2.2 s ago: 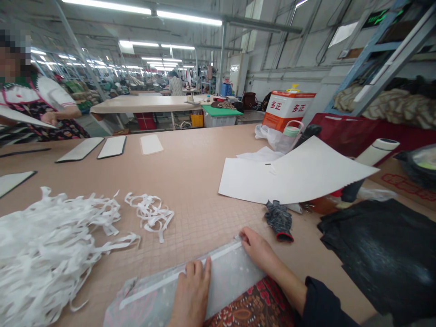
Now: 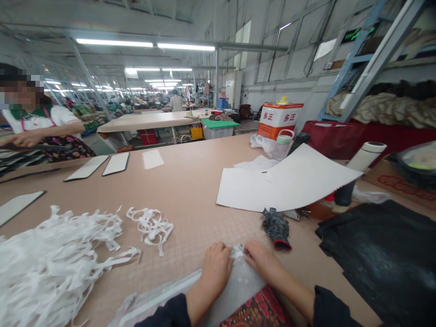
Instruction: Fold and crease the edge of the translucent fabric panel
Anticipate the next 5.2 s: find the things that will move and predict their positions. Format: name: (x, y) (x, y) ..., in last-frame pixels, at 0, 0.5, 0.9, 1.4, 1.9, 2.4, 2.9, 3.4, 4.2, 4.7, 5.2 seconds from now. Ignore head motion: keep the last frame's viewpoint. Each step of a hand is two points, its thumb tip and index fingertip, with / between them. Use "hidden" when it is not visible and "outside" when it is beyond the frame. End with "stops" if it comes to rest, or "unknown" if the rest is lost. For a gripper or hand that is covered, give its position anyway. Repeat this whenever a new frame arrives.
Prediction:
patterned fabric panel with translucent backing: (201, 295) (203, 294) (202, 294) (200, 290) (199, 292) (198, 292) (198, 292) (193, 293) (191, 317) (185, 325) (186, 326)
left hand: (231, 260)/(232, 256) (232, 260)/(232, 256) (237, 260)/(235, 257) (235, 259)/(237, 257) (235, 261)/(239, 252) (235, 261)/(239, 253) (231, 256)/(235, 257) (229, 264)/(231, 265) (147, 318)/(153, 322) (135, 324)/(145, 321) (143, 320)/outside
right hand: (250, 256)/(247, 258) (251, 258)/(248, 259) (250, 258)/(250, 259) (245, 252)/(239, 245) (243, 247)/(241, 248) (243, 246)/(239, 245) (242, 242)/(237, 243) (240, 263)/(232, 263) (246, 265)/(235, 266) (167, 304)/(165, 305) (156, 319)/(155, 324)

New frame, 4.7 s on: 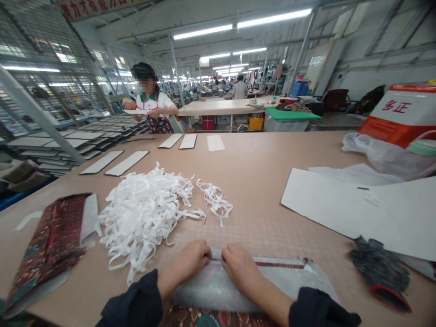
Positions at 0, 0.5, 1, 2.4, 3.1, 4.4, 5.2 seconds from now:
patterned fabric panel with translucent backing: (242, 286) (243, 287) (236, 284) (248, 282) (243, 289) (226, 290) (227, 292)
left hand: (205, 260)/(211, 262) (210, 261)/(208, 266) (203, 264)/(203, 267) (191, 270)/(193, 272) (188, 267)/(187, 268) (189, 272)/(194, 262) (188, 267)/(195, 259)
right hand: (226, 261)/(224, 261) (217, 266)/(217, 269) (256, 270)/(250, 274) (223, 278)/(216, 275) (214, 273)/(209, 273) (195, 251)/(192, 255) (197, 257)/(194, 260)

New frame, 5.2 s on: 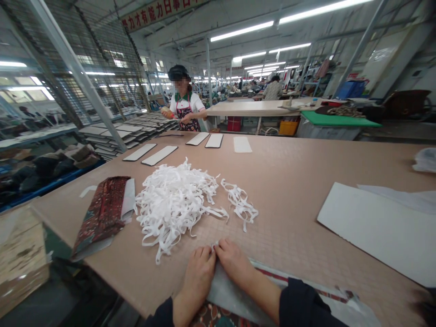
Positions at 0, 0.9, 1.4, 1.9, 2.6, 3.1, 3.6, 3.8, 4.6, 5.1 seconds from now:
patterned fabric panel with translucent backing: (249, 295) (271, 307) (255, 311) hidden hidden hidden hidden outside stops
white tape strip: hidden hidden hidden hidden (309, 226) (282, 240) (272, 255) (266, 266) (256, 267) (258, 267)
left hand: (211, 260)/(217, 254) (237, 273)/(240, 278) unknown
right hand: (220, 253)/(217, 254) (310, 308)/(296, 302) outside (253, 251)/(245, 245) (343, 212)/(339, 215) (286, 248)/(282, 257) (312, 276)/(315, 292) (307, 285)/(314, 301) (295, 281)/(299, 293) (294, 280)/(298, 292)

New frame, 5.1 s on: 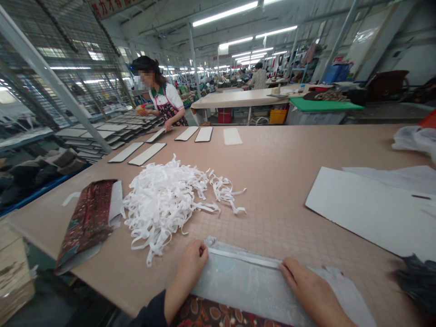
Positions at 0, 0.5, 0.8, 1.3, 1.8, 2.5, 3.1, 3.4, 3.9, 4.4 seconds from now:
patterned fabric panel with translucent backing: (255, 289) (255, 289) (255, 289) (255, 289) (255, 289) (255, 289) (255, 289) (255, 289) (256, 270) (254, 263)
white tape strip: (249, 258) (255, 257) (258, 258) (259, 257) (267, 256) (255, 251) (252, 253) (252, 254) (266, 255) (258, 252)
left hand: (203, 252)/(205, 254) (206, 261)/(218, 250) (211, 264)/(228, 252) (253, 268)/(263, 259) (259, 265)/(265, 265) (268, 266)/(284, 260) (272, 268)/(287, 262) (227, 263)/(243, 255) (258, 259)/(265, 262) (332, 267)/(328, 263)
right hand: (282, 267)/(286, 277) (282, 261)/(285, 272) (282, 260)/(284, 269) (281, 261)/(282, 265) (327, 271)/(326, 275) (347, 275)/(341, 276) (333, 274)/(322, 269) (332, 292)/(313, 277) (350, 285)/(349, 287) (349, 274)/(343, 260)

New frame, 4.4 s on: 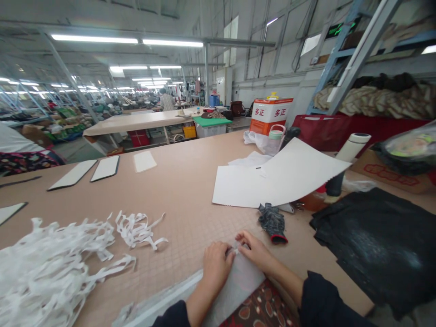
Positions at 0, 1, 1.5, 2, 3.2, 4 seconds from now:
patterned fabric panel with translucent backing: (198, 292) (195, 292) (195, 291) (192, 297) (200, 315) (207, 308)
left hand: (232, 252)/(231, 250) (231, 260)/(236, 250) (231, 259)/(236, 251) (224, 265)/(228, 262) (149, 318)/(152, 323) outside
right hand: (242, 248)/(237, 240) (239, 244)/(236, 244) (238, 240)/(234, 240) (237, 258)/(229, 259) (162, 313)/(161, 318) outside

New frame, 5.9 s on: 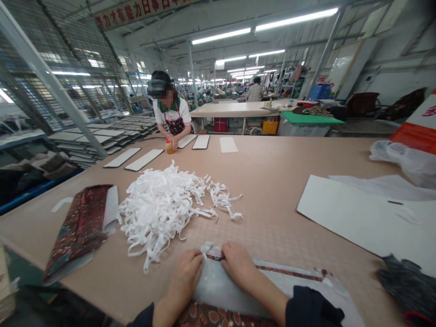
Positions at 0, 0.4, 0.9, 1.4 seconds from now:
patterned fabric panel with translucent backing: (259, 291) (248, 292) (241, 290) (240, 291)
left hand: (200, 263)/(205, 260) (199, 257)/(199, 247) (200, 260)/(204, 262) (201, 261)/(208, 253)
right hand: (227, 259)/(223, 258) (216, 252)/(208, 245) (209, 248)/(205, 253) (209, 246)/(204, 246)

